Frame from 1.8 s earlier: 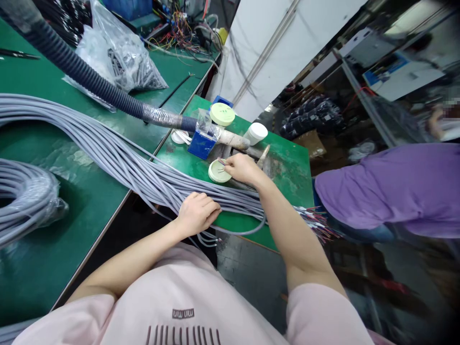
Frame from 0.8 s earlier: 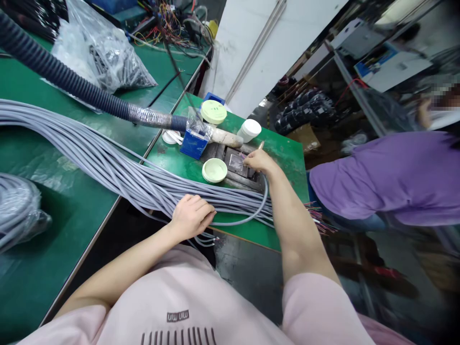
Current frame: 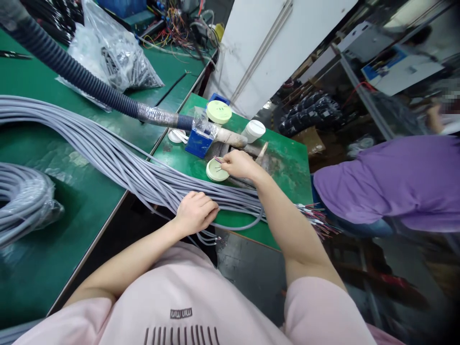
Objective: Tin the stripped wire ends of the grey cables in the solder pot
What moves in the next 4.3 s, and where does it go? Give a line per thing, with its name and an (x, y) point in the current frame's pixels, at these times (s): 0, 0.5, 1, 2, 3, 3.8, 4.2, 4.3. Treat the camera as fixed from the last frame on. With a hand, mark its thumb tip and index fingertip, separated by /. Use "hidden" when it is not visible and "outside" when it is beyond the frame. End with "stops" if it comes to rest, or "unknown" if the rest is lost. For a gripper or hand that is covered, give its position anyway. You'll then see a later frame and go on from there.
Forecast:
grey cable with stripped wire ends: (255, 223) (264, 221) (262, 216) (246, 255) (247, 251) (245, 258) (267, 262) (279, 251)
left hand: (218, 208)/(215, 209) (218, 208)/(215, 209) (218, 208)/(215, 209) (223, 197)/(217, 195) (238, 223)/(237, 225) (217, 206)/(220, 206) (219, 202)/(222, 207) (218, 204)/(220, 201)
right hand: (225, 166)/(226, 171) (243, 162)/(246, 169) (249, 166)/(251, 169) (224, 197)/(226, 205) (230, 205)/(229, 209) (235, 215)/(226, 213) (233, 210)/(224, 200) (250, 190)/(241, 180)

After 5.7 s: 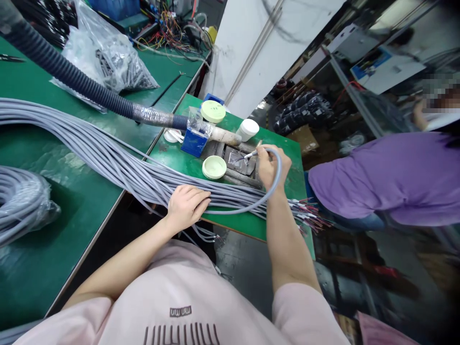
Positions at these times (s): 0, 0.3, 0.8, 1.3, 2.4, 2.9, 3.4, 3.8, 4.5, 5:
grey cable with stripped wire ends: (270, 194) (264, 184) (259, 181) (286, 247) (259, 263) (258, 265) (253, 267) hidden hidden hidden
grey cable with stripped wire ends: hidden hidden hidden hidden hidden hidden hidden (244, 219) (246, 263) (244, 272)
left hand: (208, 201)/(211, 195) (209, 201)/(212, 196) (209, 200)/(211, 196) (225, 210)/(229, 205) (232, 211)/(231, 219) (229, 206)/(232, 220) (226, 215)/(227, 206) (231, 218)/(230, 216) (241, 226)/(238, 219) (249, 222)/(241, 219)
right hand: (260, 147)/(255, 150) (257, 147)/(253, 149) (254, 147)/(250, 150) (273, 211)/(265, 203) (244, 229)/(240, 222) (243, 231)/(239, 222) (264, 277)/(261, 260) (254, 235)/(243, 223) (251, 233)/(237, 231) (245, 229)/(234, 238)

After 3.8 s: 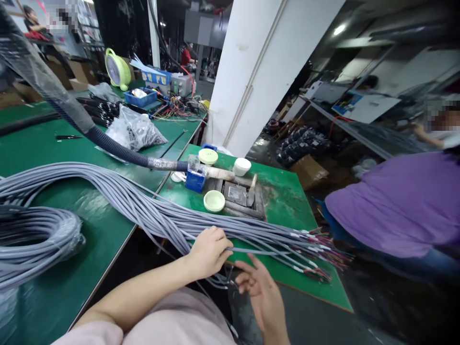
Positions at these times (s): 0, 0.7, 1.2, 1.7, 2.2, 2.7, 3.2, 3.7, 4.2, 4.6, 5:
grey cable with stripped wire ends: (244, 251) (248, 300) (245, 308) (240, 308) (237, 307) (237, 305) (241, 292) (233, 273) (244, 253) (243, 249) (246, 245)
left hand: (231, 250)/(230, 248) (236, 254)/(236, 249) (242, 250)/(238, 249) (230, 232)/(228, 232) (226, 238)/(227, 237) (225, 233)/(221, 233) (232, 243)/(228, 245) (223, 229)/(220, 232) (212, 234)/(214, 234) (214, 236)/(214, 237) (214, 232)/(214, 232)
right hand: (255, 268)/(245, 257) (249, 264)/(237, 263) (243, 259)/(235, 271) (240, 257)/(234, 272) (232, 256)/(226, 268) (229, 256)/(223, 267) (232, 240)/(225, 239) (225, 226)/(222, 228) (218, 199)/(220, 206) (215, 199)/(217, 201) (223, 198)/(229, 207)

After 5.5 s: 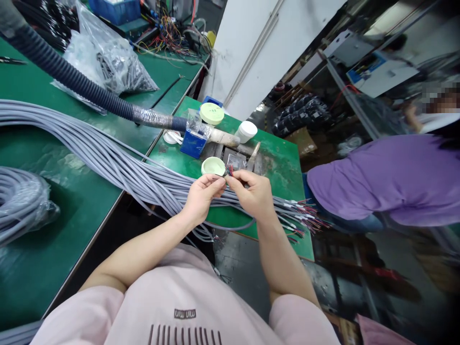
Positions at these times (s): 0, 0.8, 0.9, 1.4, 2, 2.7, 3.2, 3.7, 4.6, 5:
grey cable with stripped wire ends: (247, 226) (256, 203) (256, 202) (254, 200) (249, 208) (248, 211) (256, 202) (255, 201) (249, 244) (241, 242)
left hand: (227, 180)/(221, 181) (199, 188)/(202, 186) (201, 190)/(203, 188) (202, 192)/(203, 190) (202, 192)/(204, 191) (202, 193)/(203, 192) (202, 192)/(203, 191) (202, 192)/(203, 191) (227, 191)/(225, 190) (223, 187)/(225, 195)
right hand: (228, 177)/(227, 185) (246, 159)/(248, 166) (245, 159)/(246, 165) (241, 160)/(242, 163) (229, 159)/(233, 167) (225, 161)/(227, 167) (244, 161)/(245, 166) (242, 162)/(243, 166) (227, 190)/(230, 202) (224, 204)/(220, 213)

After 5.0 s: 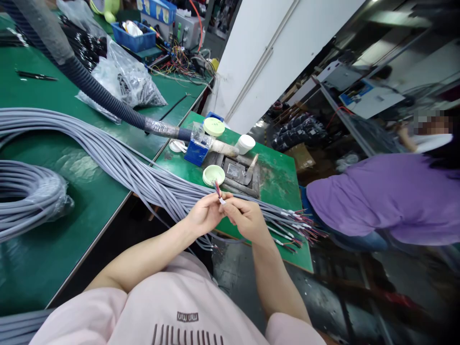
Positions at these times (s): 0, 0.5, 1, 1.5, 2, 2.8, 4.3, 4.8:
grey cable with stripped wire ends: (239, 241) (236, 232) (234, 233) (247, 245) (262, 228) (261, 231) (251, 192) (257, 178)
left hand: (223, 190)/(225, 197) (233, 198)/(232, 198) (233, 198)/(231, 200) (216, 184)/(221, 186) (210, 181)/(205, 183) (214, 179)/(210, 187) (197, 186)/(197, 187) (197, 187)/(198, 188)
right hand: (224, 205)/(220, 214) (230, 192)/(231, 198) (230, 187)/(227, 194) (227, 204)/(220, 194) (248, 189)/(240, 182) (245, 190)/(236, 183) (227, 156)/(224, 160) (252, 156)/(249, 160)

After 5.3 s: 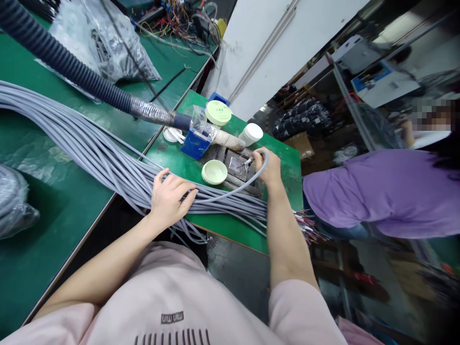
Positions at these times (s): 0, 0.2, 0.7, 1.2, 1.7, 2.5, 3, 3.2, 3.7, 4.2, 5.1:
grey cable with stripped wire ends: (259, 173) (281, 191) (250, 303) (244, 300) (243, 300) (242, 299) (243, 300) (243, 302) (244, 310) (244, 311) (246, 322)
left hand: (195, 190)/(196, 190) (196, 190)/(197, 190) (227, 213)/(225, 235) (229, 227)/(231, 239) (226, 224)/(230, 234) (225, 221)/(229, 234) (231, 224)/(229, 236) (232, 224)/(230, 236) (241, 233)/(232, 243) (241, 234)/(233, 244) (248, 245)/(228, 258)
right hand: (255, 151)/(252, 156) (266, 158)/(259, 160) (229, 250)/(219, 250) (234, 260)/(217, 252) (228, 252)/(220, 250) (226, 252)/(220, 250) (229, 255)/(223, 250) (230, 256)/(225, 251) (232, 264)/(231, 258) (233, 265)/(231, 259) (239, 284)/(243, 272)

